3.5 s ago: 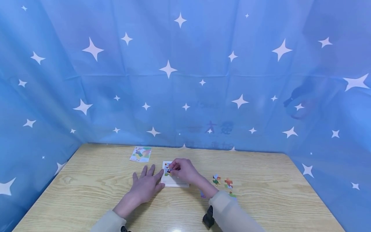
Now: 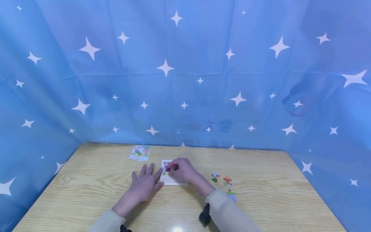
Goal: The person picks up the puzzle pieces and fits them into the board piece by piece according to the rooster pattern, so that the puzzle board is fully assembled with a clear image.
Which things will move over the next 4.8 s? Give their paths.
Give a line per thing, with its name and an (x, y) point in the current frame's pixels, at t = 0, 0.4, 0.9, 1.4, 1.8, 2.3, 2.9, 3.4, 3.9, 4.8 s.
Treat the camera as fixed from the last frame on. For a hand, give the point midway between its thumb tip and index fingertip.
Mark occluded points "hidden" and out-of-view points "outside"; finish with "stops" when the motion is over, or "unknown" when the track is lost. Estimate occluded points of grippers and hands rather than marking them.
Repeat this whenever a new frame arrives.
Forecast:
green rooster wing puzzle piece: (215, 177) (215, 177) (215, 177) (216, 177) (216, 176) (216, 175) (208, 173) (195, 171) (179, 171) (174, 171)
right hand: (172, 171) (188, 164) (214, 171) (220, 178) (220, 178) (219, 177) (213, 171) (200, 169) (184, 167) (179, 168)

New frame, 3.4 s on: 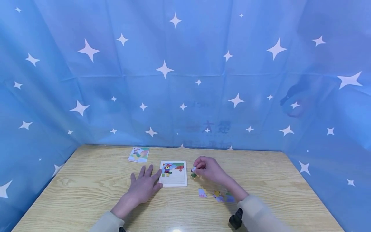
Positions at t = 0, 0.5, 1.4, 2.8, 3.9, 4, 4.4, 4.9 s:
green rooster wing puzzle piece: (194, 172) (178, 172) (173, 172) stops
right hand: (199, 170) (183, 168) (178, 169) (178, 169) (178, 170) (178, 171) (178, 171) (185, 168)

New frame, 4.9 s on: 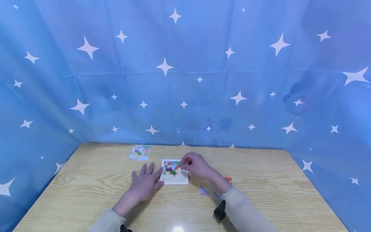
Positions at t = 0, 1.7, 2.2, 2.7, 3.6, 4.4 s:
orange rooster tail puzzle piece: (228, 179) (228, 181) (228, 180) (229, 180) (210, 174) (191, 172)
right hand: (186, 166) (232, 180) (231, 181) (232, 181) (215, 171) (195, 169)

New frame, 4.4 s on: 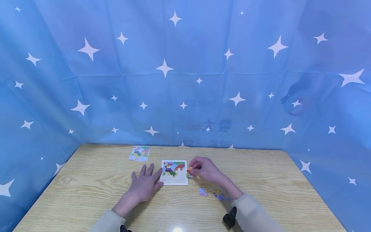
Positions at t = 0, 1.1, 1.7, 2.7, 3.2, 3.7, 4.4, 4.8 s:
orange rooster tail puzzle piece: (191, 172) (180, 171) stops
right hand: (194, 170) (184, 168) (184, 169) stops

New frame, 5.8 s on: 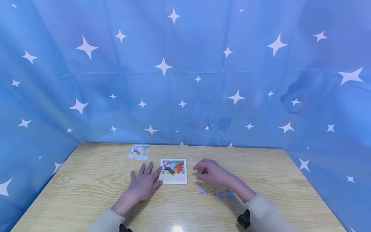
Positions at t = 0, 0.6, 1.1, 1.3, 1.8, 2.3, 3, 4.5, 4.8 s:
lavender corner puzzle piece: (202, 189) (202, 189) (203, 188) (202, 187) (194, 183) (183, 176) (170, 175) (165, 177) (165, 177)
right hand: (199, 175) (205, 190) (206, 189) (206, 188) (199, 181) (188, 173) (175, 172) (168, 175) (169, 174)

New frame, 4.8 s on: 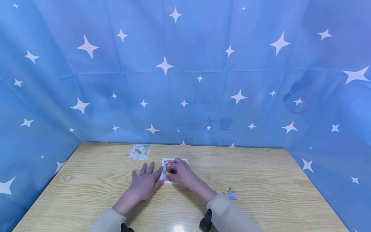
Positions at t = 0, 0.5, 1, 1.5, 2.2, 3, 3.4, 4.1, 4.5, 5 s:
yellow and lavender puzzle piece: (220, 191) (220, 191) (220, 191) (220, 191) (220, 193) (220, 193) (219, 192) (209, 180) (194, 176) (180, 176)
right hand: (170, 174) (169, 177) (178, 174) (208, 180) (222, 194) (222, 194) (222, 193) (213, 179) (197, 174) (184, 173)

